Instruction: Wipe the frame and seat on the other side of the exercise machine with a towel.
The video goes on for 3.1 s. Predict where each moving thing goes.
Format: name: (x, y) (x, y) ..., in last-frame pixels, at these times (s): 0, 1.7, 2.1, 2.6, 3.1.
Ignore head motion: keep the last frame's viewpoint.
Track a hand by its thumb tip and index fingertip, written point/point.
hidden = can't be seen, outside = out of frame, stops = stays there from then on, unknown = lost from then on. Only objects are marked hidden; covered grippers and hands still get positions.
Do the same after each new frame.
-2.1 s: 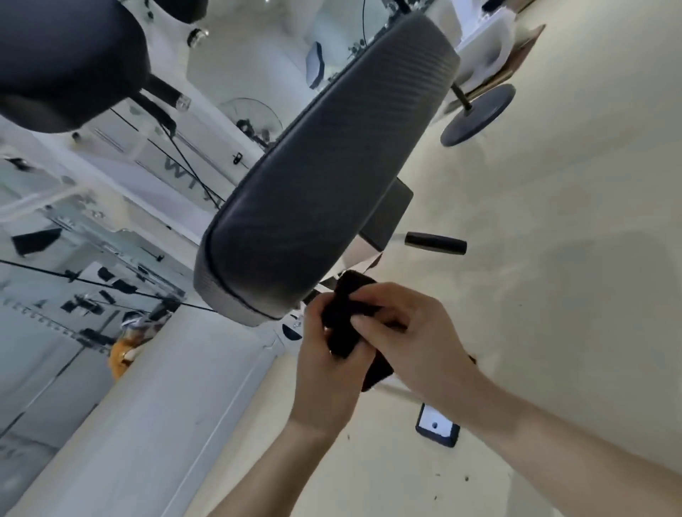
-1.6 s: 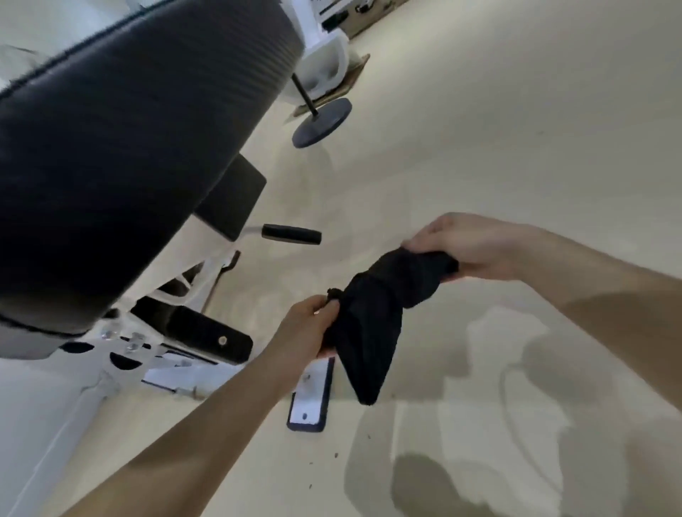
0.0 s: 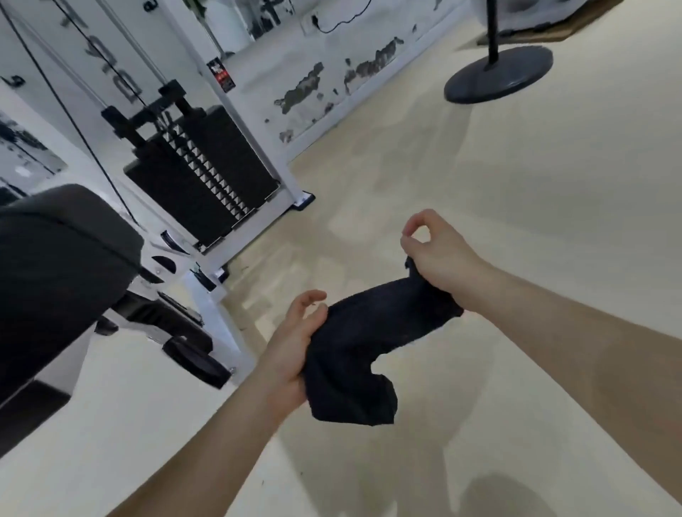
black towel: (362, 339) (192, 291) (154, 282) (155, 288) (183, 301)
left hand: (331, 309)/(336, 302) (111, 237)/(109, 248) (78, 238)/(79, 247) (95, 254)/(75, 239) (99, 267)/(93, 249)
right hand: (404, 240)/(399, 240) (171, 245)/(153, 248) (100, 255)/(87, 242) (110, 253)/(102, 252) (85, 321)/(65, 317)

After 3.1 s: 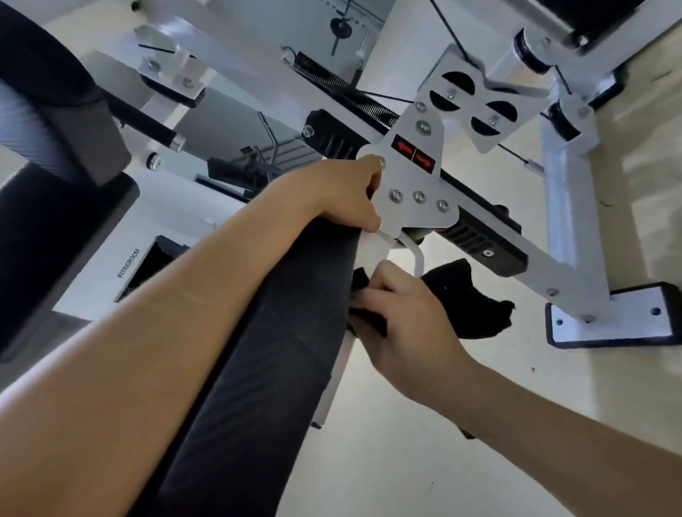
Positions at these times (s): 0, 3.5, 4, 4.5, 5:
black towel: (448, 298) (425, 311) (425, 271) (428, 362) (401, 313)
right hand: (347, 323)/(336, 312) (423, 313)/(394, 286) (434, 264)/(412, 252) (423, 339)/(417, 353) (462, 347)/(429, 359)

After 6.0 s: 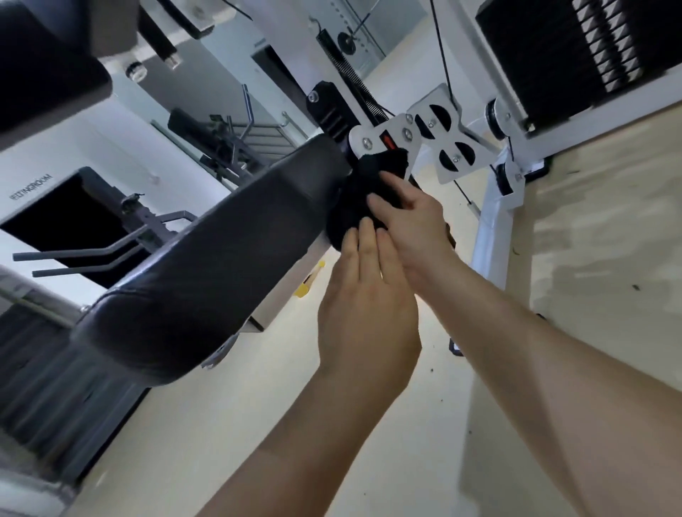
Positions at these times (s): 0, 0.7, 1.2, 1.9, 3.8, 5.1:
black towel: (362, 197) (382, 174) (394, 162) (417, 145) (430, 132) (420, 186)
left hand: (393, 288)/(375, 213) (414, 234)/(407, 179) (408, 179)/(415, 159) (423, 162)/(417, 121) (409, 121)/(409, 127) (432, 194)/(437, 209)
right hand: (367, 199)/(370, 175) (460, 243)/(437, 226) (414, 188)/(397, 168) (424, 186)/(435, 139) (449, 150)/(432, 142) (442, 202)/(426, 202)

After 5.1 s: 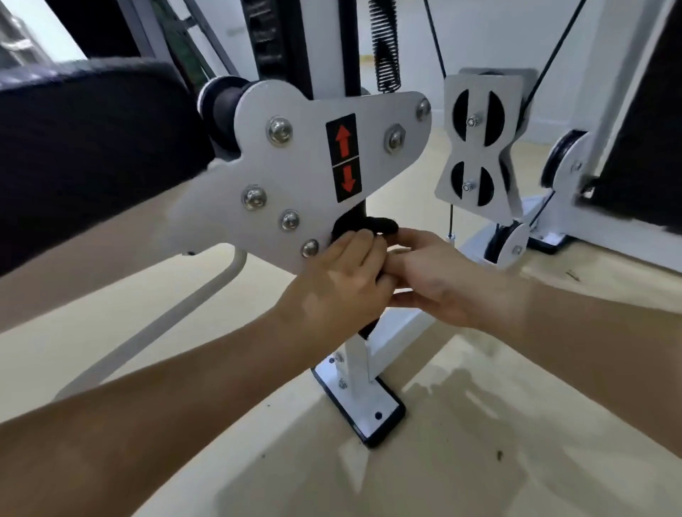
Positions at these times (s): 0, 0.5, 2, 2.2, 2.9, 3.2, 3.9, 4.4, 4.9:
black towel: (360, 229) (367, 322) (350, 398) (327, 378) (383, 400) (419, 398) (424, 330) (419, 301) (395, 347)
left hand: (362, 258)/(360, 276) (378, 364)/(403, 355) (322, 399)/(330, 382) (313, 370)/(321, 367) (375, 418)/(375, 397) (410, 380)/(411, 378) (381, 362)/(387, 313) (382, 376)/(377, 375) (393, 318)/(382, 319)
right hand: (373, 270)/(357, 251) (391, 330)/(385, 325) (374, 436)/(375, 391) (374, 439)/(367, 397) (397, 440)/(386, 420) (446, 356)/(421, 335) (404, 286)/(386, 286) (411, 359)/(377, 324) (414, 341)/(395, 339)

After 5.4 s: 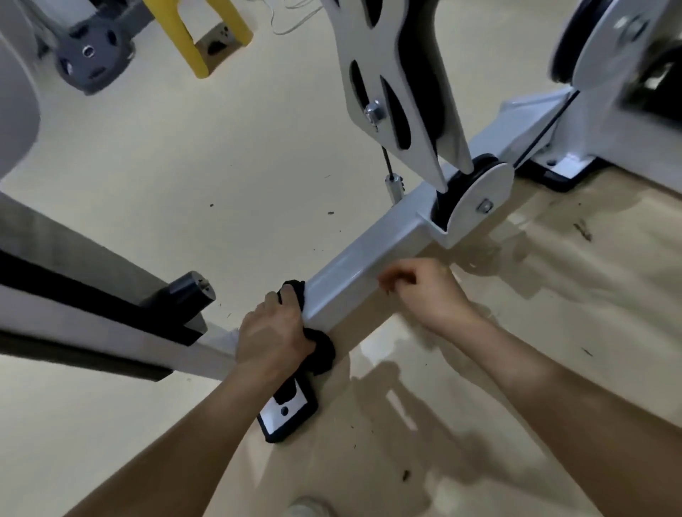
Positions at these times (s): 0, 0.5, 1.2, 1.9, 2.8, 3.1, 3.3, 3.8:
black towel: (303, 336) (414, 252) (343, 281) outside (336, 43) outside (329, 34) (270, 137)
left hand: (306, 342)/(289, 304) (415, 250)/(397, 224) (328, 274)/(343, 256) outside (317, 31)/(326, 17) outside (366, 39)/(372, 29) (215, 1)/(325, 1)
right hand: (400, 280)/(376, 278) (467, 255)/(451, 240) (447, 206)/(481, 139) outside outside outside (341, 10)/(347, 37) (193, 137)/outside

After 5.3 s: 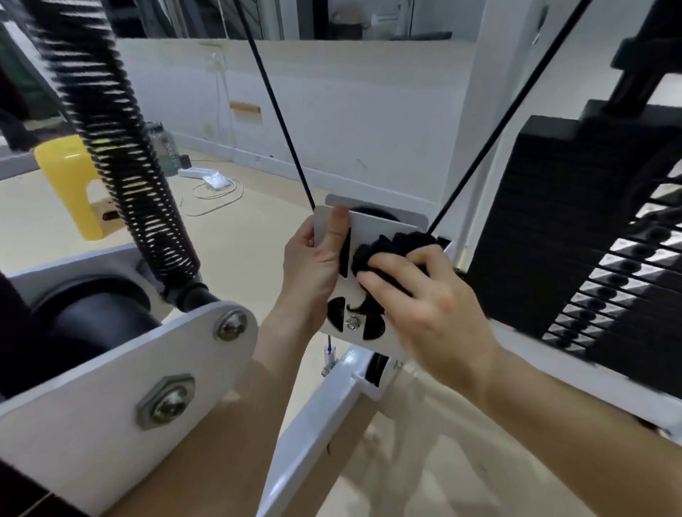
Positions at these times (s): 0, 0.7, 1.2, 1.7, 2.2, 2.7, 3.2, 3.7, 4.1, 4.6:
black towel: (389, 261) (399, 215) (371, 241) (353, 344) (338, 264) (345, 239) (339, 267) (368, 326) (389, 347) (375, 344)
left hand: (351, 196)/(353, 226) (354, 216)/(322, 206) (322, 237)/(326, 200) (334, 244)/(323, 195) (328, 231)/(305, 210) (326, 217)/(315, 197) (319, 237)/(312, 232) (365, 308)/(366, 294) (390, 338)/(389, 326) (370, 338)/(371, 320)
right hand: (387, 280)/(372, 266) (390, 236)/(373, 228) (370, 272)/(345, 281) (347, 308)/(321, 321) (338, 242)/(307, 218) (371, 209)/(383, 216) (366, 212)/(372, 214) (380, 227)/(372, 201) (379, 230)/(351, 190) (370, 293)/(372, 288)

